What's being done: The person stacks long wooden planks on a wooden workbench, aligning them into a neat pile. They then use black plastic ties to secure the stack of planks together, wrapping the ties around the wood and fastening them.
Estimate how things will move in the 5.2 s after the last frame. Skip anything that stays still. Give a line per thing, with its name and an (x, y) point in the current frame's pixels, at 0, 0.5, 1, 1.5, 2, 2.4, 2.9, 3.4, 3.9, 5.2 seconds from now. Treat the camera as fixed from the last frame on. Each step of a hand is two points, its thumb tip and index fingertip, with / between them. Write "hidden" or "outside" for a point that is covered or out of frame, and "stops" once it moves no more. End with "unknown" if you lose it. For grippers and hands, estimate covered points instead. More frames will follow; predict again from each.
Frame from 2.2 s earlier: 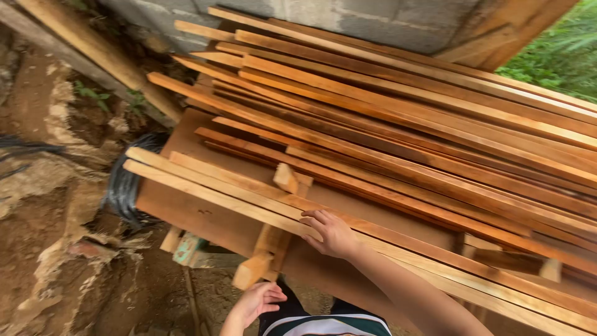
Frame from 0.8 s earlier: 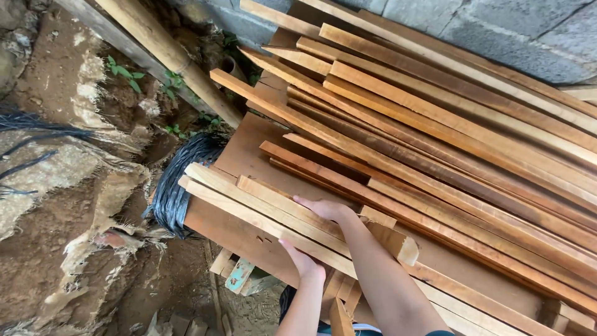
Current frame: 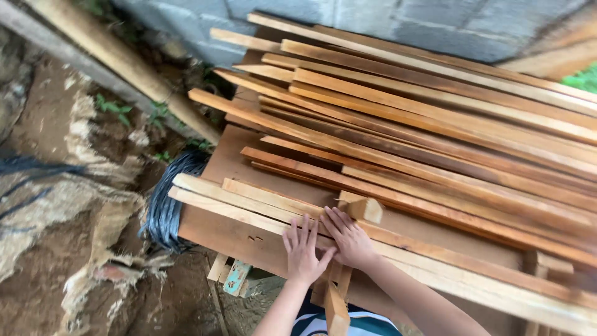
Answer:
reddish-brown wooden plank: (438, 255) (470, 262) (487, 279) (478, 278) (495, 275) (518, 280) (509, 281) (506, 283) (531, 296) (545, 305)
pale wooden plank: (420, 263) (445, 265) (475, 291) (468, 289) (482, 287) (520, 297) (527, 303) (507, 299) (528, 313) (570, 333)
long pale wooden plank: (415, 276) (440, 278) (462, 299) (461, 301) (476, 299) (502, 305) (525, 316) (497, 310) (525, 328) outside
left hand: (335, 249)/(315, 220) (339, 236)/(324, 216) (468, 323)/(471, 263) (451, 310)/(481, 270) (491, 313)/(498, 268) outside outside outside outside outside
right hand: (328, 247)/(324, 215) (428, 287)/(432, 273) (526, 318)/(499, 317) (542, 305)/(502, 305) outside outside outside outside outside outside

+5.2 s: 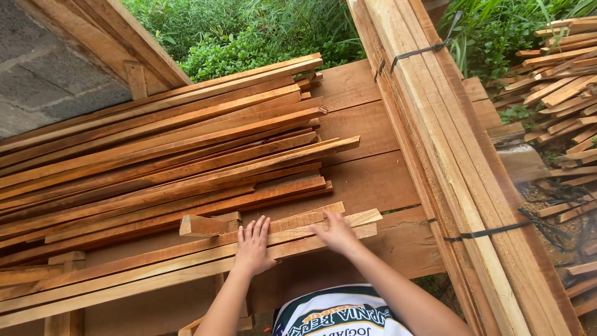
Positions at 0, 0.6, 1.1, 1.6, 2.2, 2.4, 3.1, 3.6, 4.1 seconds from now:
reddish-brown wooden plank: (149, 258) (146, 258) (146, 257) (148, 255) (150, 251) (152, 251) (147, 255) (153, 251) (168, 254)
pale wooden plank: (140, 273) (137, 273) (136, 271) (138, 269) (140, 264) (143, 263) (137, 268) (143, 264) (154, 269)
long pale wooden plank: (143, 285) (139, 286) (138, 284) (140, 281) (142, 277) (144, 276) (139, 281) (144, 278) (155, 282)
left hand: (274, 264)/(267, 219) (277, 267)/(264, 221) (273, 266)/(266, 223) (273, 268)/(266, 224) (277, 268)/(266, 224) (275, 267)/(267, 224) (273, 269)/(270, 226) (283, 265)/(282, 221) (309, 259)/(308, 215)
right hand: (310, 227)/(323, 211) (338, 223)/(354, 216) (344, 214)/(346, 217) (327, 222)/(330, 234) (325, 226)/(326, 233) (332, 218)/(332, 225) (320, 239)/(323, 234) (332, 231)/(330, 230) (355, 227)/(363, 224)

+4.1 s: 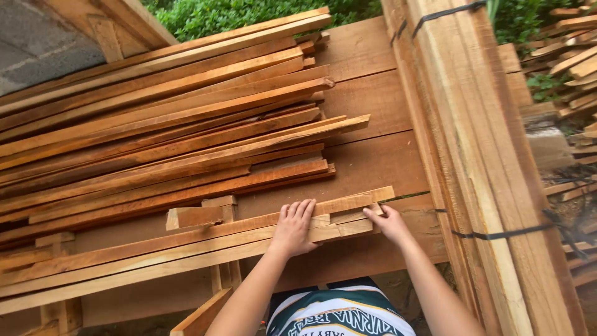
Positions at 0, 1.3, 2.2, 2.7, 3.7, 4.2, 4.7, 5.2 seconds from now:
reddish-brown wooden plank: (163, 242) (158, 241) (149, 240) (142, 244) (148, 242) (151, 241) stops
pale wooden plank: (149, 258) (145, 257) (139, 254) (133, 258) (139, 257) (141, 255) stops
long pale wooden plank: (151, 272) (147, 268) (142, 267) (136, 272) (141, 270) stops
left hand: (313, 246)/(314, 200) (309, 247)/(304, 199) (312, 226)/(301, 205) (318, 227)/(308, 205) (322, 224)/(313, 202) (323, 228)/(316, 201) (320, 227)/(312, 201) (318, 230)/(311, 202)
right hand: (364, 213)/(372, 208) (378, 187)/(389, 183) (351, 196)/(356, 192) (358, 199)/(358, 197) (368, 216)/(366, 208) (373, 207)/(374, 194) (372, 207)/(369, 193) (381, 183)/(356, 192)

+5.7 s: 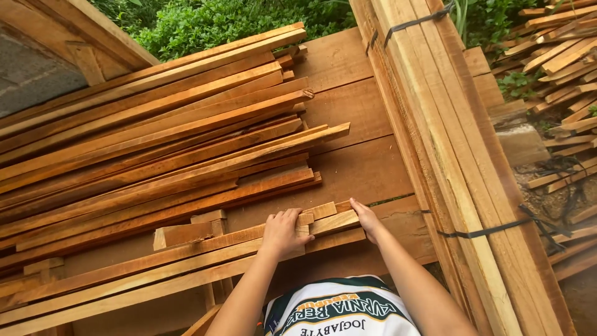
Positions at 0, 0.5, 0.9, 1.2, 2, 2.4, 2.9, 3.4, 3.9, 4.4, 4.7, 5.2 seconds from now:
reddish-brown wooden plank: (135, 261) (136, 264) (134, 267) (137, 266) (149, 258) (151, 255) (148, 259) (142, 265) (140, 267) (146, 270) (139, 272) (134, 277)
pale wooden plank: (126, 277) (127, 280) (126, 283) (128, 282) (140, 273) (142, 269) (139, 271) (132, 281) (131, 284) (137, 286) (130, 289) (124, 295)
long pale wooden plank: (129, 292) (132, 294) (133, 295) (134, 294) (138, 293) (138, 293) (138, 293) (138, 293) (138, 293) (138, 293) (138, 293) (131, 304)
left hand: (311, 237)/(301, 212) (312, 238)/(301, 207) (309, 236)/(299, 211) (310, 232)/(301, 213) (329, 219)/(327, 208) (343, 214)/(342, 199) (345, 212)/(345, 200) (340, 228)/(331, 201) (332, 233)/(331, 200) (339, 226)/(331, 201) (289, 216)/(286, 208) (278, 235)/(266, 224)
right hand: (350, 198)/(349, 200) (327, 206)/(330, 203) (343, 204)/(345, 200) (378, 176)/(365, 182) (359, 182)/(341, 197) (356, 181)/(338, 198) (351, 192)/(340, 198) (344, 220)/(350, 212) (348, 217)/(352, 208) (351, 182)/(338, 191) (331, 222)/(334, 226) (297, 249)/(304, 246)

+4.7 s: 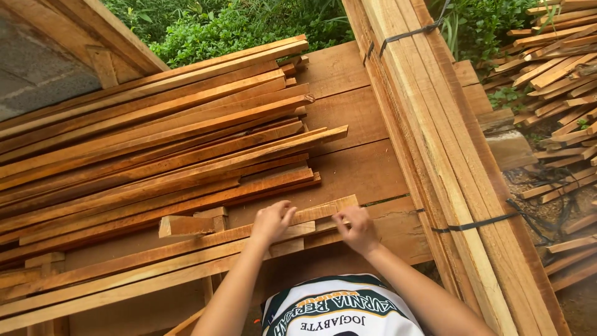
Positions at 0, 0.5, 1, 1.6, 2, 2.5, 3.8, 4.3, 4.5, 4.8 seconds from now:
pale wooden plank: (135, 273) (129, 279) (132, 272) (136, 276) (136, 272) (142, 269) (141, 276) (146, 268) (146, 269) (144, 264)
long pale wooden plank: (138, 286) (137, 286) (138, 279) (138, 288) (150, 306) stops
left hand: (292, 210)/(289, 204) (281, 228)/(269, 218) (285, 227)/(272, 215) (285, 254)/(269, 214) (286, 236)/(272, 214) (286, 257)/(273, 210) (290, 240)/(280, 217) (322, 224)/(317, 212) (324, 220)/(319, 208) (343, 218)/(340, 205)
right hand: (333, 217)/(335, 221) (298, 244)/(305, 242) (311, 241)/(317, 239) (365, 219)/(365, 220) (366, 223)/(363, 223) (363, 219)/(363, 223) (366, 186)/(348, 189) (356, 190)/(339, 196) stops

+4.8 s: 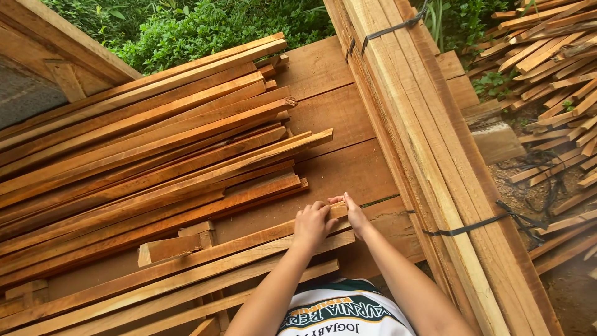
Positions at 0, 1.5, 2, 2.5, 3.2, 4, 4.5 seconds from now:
pale wooden plank: (126, 294) (129, 291) (128, 293) (129, 289) (126, 296) (153, 280) (135, 285)
left hand: (333, 221)/(329, 209) (336, 232)/(331, 218) (315, 237)/(293, 211) (300, 232)/(291, 215) (187, 281)/(188, 265) (143, 304)/(140, 285) outside/(104, 334)
right hand: (345, 192)/(329, 200) (345, 192)/(330, 197) (344, 191)/(334, 195) (348, 189)/(341, 193) (209, 278)/(207, 262) (208, 277)/(209, 262) (101, 325)/(115, 295)

